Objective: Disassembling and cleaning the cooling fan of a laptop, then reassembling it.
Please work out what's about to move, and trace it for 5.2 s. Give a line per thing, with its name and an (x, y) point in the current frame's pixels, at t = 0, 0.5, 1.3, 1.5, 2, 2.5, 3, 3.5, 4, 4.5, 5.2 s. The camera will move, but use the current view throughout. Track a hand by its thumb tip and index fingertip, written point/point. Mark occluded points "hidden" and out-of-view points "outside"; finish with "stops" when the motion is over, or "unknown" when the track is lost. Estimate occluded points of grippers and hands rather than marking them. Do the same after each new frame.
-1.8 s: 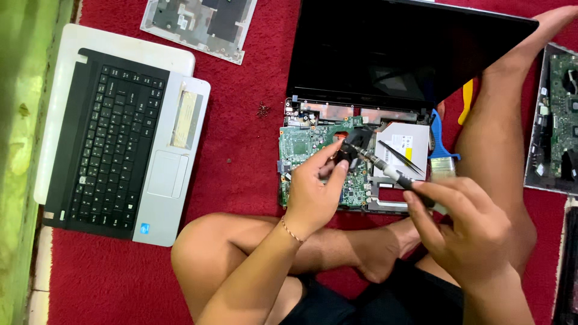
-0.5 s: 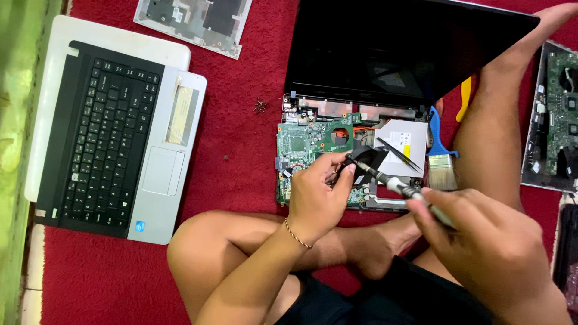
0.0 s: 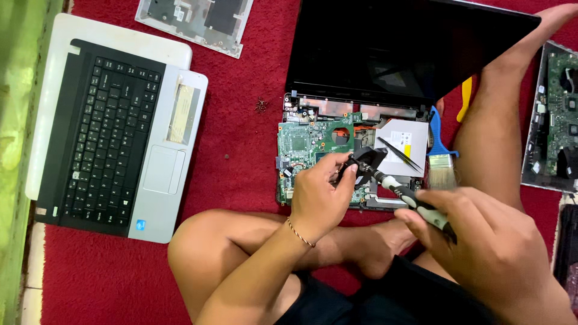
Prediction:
black cooling fan with copper heat pipe: (363, 164) (368, 168) (389, 190) stops
black and white precision screwdriver: (406, 196) (425, 203) (437, 220) (436, 218) (434, 215) (433, 216) (434, 216) (438, 216) (446, 217) (447, 216) (455, 219)
left hand: (352, 168)/(349, 156) (357, 171)/(355, 162) (367, 180)/(368, 168) (366, 179)/(368, 168) (369, 181)/(370, 170) (368, 180)/(372, 170) (368, 181)/(373, 165) (369, 182)/(374, 167) (371, 183)/(376, 174) (374, 180)/(378, 174) (373, 182)/(380, 177)
right hand: (400, 218)/(431, 200) (432, 205)/(450, 205) (431, 222)/(460, 232) (430, 221)/(457, 229) (429, 219)/(456, 228) (427, 220)/(455, 227) (427, 219)/(455, 227) (433, 218)/(461, 229) (442, 219)/(473, 229) (442, 218)/(474, 228) (449, 219)/(482, 229)

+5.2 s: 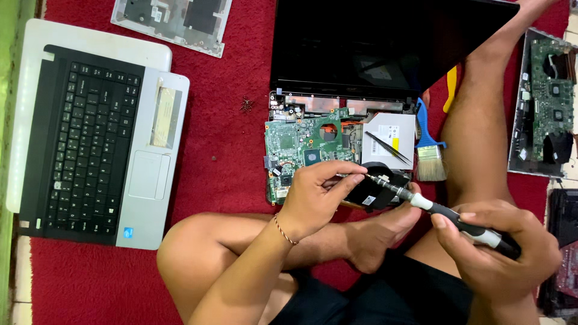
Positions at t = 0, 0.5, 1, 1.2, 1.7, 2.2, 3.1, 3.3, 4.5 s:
black cooling fan with copper heat pipe: (376, 188) (375, 188) (374, 187) (374, 188) (371, 190) (372, 189) (376, 191) (375, 190) (364, 181)
black and white precision screwdriver: (440, 211) (438, 211) (436, 211) (436, 211) (434, 213) (438, 210) (425, 208) (423, 208) (403, 206)
left hand: (359, 178)/(365, 173) (360, 180)/(365, 173) (359, 179)/(365, 174) (359, 179)/(365, 174) (360, 183)/(366, 178) (359, 180)/(355, 147) (358, 179)/(354, 167) (358, 179)/(354, 167) (352, 177)/(348, 165)
right hand: (434, 212)/(467, 220) (433, 212)/(465, 221) (431, 213)/(464, 222) (432, 214)/(464, 221) (428, 217)/(457, 223) (433, 213)/(462, 217) (419, 211)/(444, 217) (417, 211)/(443, 215) (401, 219)/(429, 212)

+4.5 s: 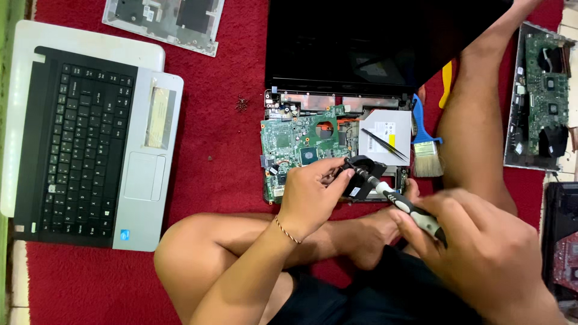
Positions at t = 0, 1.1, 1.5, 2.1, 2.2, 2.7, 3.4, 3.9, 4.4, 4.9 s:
black cooling fan with copper heat pipe: (361, 178) (352, 170) (353, 169) (352, 166) (351, 166) (346, 163) (345, 162) (340, 158) (339, 154) (333, 146)
black and white precision screwdriver: (400, 201) (394, 191) (393, 191) (394, 192) (395, 191) (394, 183) (392, 185) stops
left hand: (349, 173)/(345, 161) (339, 166)/(334, 155) (339, 165)/(333, 154) (337, 164)/(333, 153) (338, 164)/(333, 153) (333, 161)/(328, 151) (333, 161)/(329, 151) (331, 159)/(326, 148) stops
right hand: (397, 215)/(426, 207) (396, 208)/(419, 199) (397, 213)/(412, 192) (401, 220)/(418, 203) (399, 216)/(419, 198) (395, 200)/(420, 187) (394, 197)/(429, 199) (391, 205)/(419, 181) (391, 202)/(416, 192) (395, 202)/(413, 195)

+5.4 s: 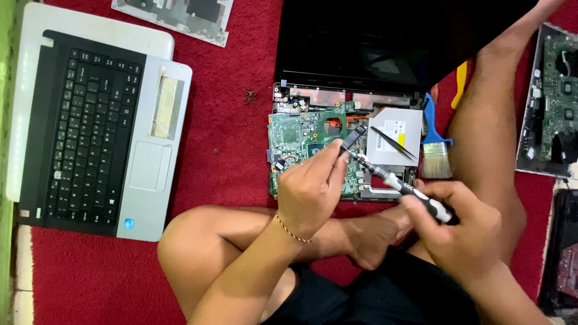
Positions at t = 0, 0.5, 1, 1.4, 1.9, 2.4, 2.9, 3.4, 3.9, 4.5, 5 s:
black cooling fan with copper heat pipe: (349, 143) (351, 142) (349, 143) (354, 143) (355, 142) (352, 142) (359, 148) (360, 150) (180, 79) (181, 90) (311, 130)
black and white precision screwdriver: (405, 189) (402, 186) (403, 192) (406, 191) (403, 193) (402, 191) (404, 195) (406, 193) (342, 192) (274, 167) (395, 181)
left hand: (345, 157)/(339, 143) (346, 156)/(340, 144) (346, 158)/(339, 144) (350, 158)/(345, 144) (350, 160)/(344, 146) (348, 157)/(341, 145) (353, 164)/(350, 151) (353, 162)/(348, 148) (177, 115)/(151, 89) (148, 109)/(135, 85) (298, 146)/(309, 129)
right hand: (411, 199)/(424, 194) (415, 190)/(421, 194) (400, 199)/(410, 192) (403, 204)/(416, 188) (409, 200)/(410, 193) (404, 195)/(409, 189) (401, 202)/(411, 197) (413, 194)/(416, 186) (342, 203)/(344, 187) (275, 173)/(280, 167) (414, 189)/(421, 187)

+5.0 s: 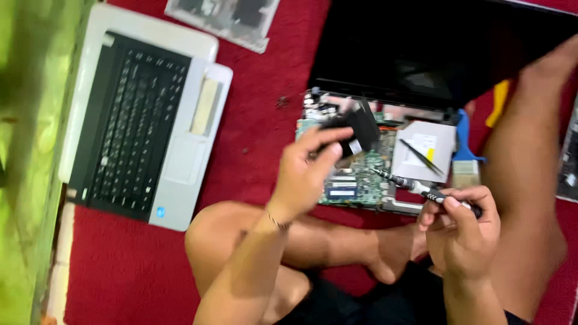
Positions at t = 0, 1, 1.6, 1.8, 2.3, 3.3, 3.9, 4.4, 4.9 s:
black cooling fan with copper heat pipe: (350, 133) outside outside (552, 272) (426, 243) (474, 197) (425, 208) (436, 214) (467, 235)
black and white precision screwdriver: (428, 192) outside outside outside (531, 290) (464, 268) (427, 292) (475, 298) outside
left hand: (336, 147)/(349, 132) outside outside (526, 278)/(531, 266) (422, 244)/(428, 239) (459, 197)/(459, 191) (407, 205)/(411, 201) (419, 217)/(425, 213) (454, 248)/(458, 240)
right hand: (447, 202)/(455, 201) outside outside (563, 322)/outside (435, 250)/(440, 232) (455, 258)/(450, 268) (422, 283)/(416, 296) (468, 304)/(462, 267) outside

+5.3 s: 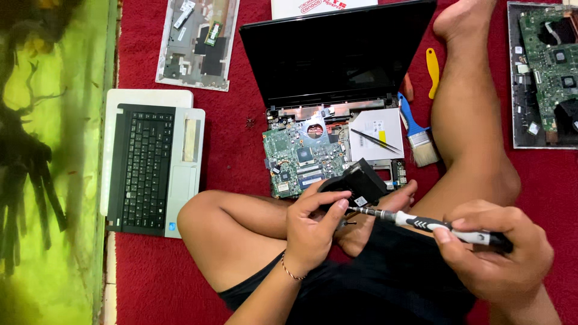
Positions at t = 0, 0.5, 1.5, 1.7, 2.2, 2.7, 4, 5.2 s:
black cooling fan with copper heat pipe: (354, 187) (351, 188) (353, 202) (353, 202) (350, 202) (351, 206) (347, 190) (340, 177)
black and white precision screwdriver: (426, 224) (420, 219) (418, 223) (416, 223) (417, 224) (412, 224) (413, 202) (412, 217)
left hand: (344, 200)/(348, 194) (341, 203)/(347, 198) (346, 215)/(353, 209) (346, 215)/(353, 209) (344, 214)/(349, 206) (347, 218)/(354, 209) (342, 195)/(346, 186) (328, 181)/(324, 159)
right hand: (440, 226)/(464, 223) (432, 222)/(455, 221) (428, 229)/(446, 225) (428, 227)/(446, 223) (429, 229)/(448, 224) (419, 230)/(434, 225) (425, 207)/(441, 202) (413, 223)/(450, 227)

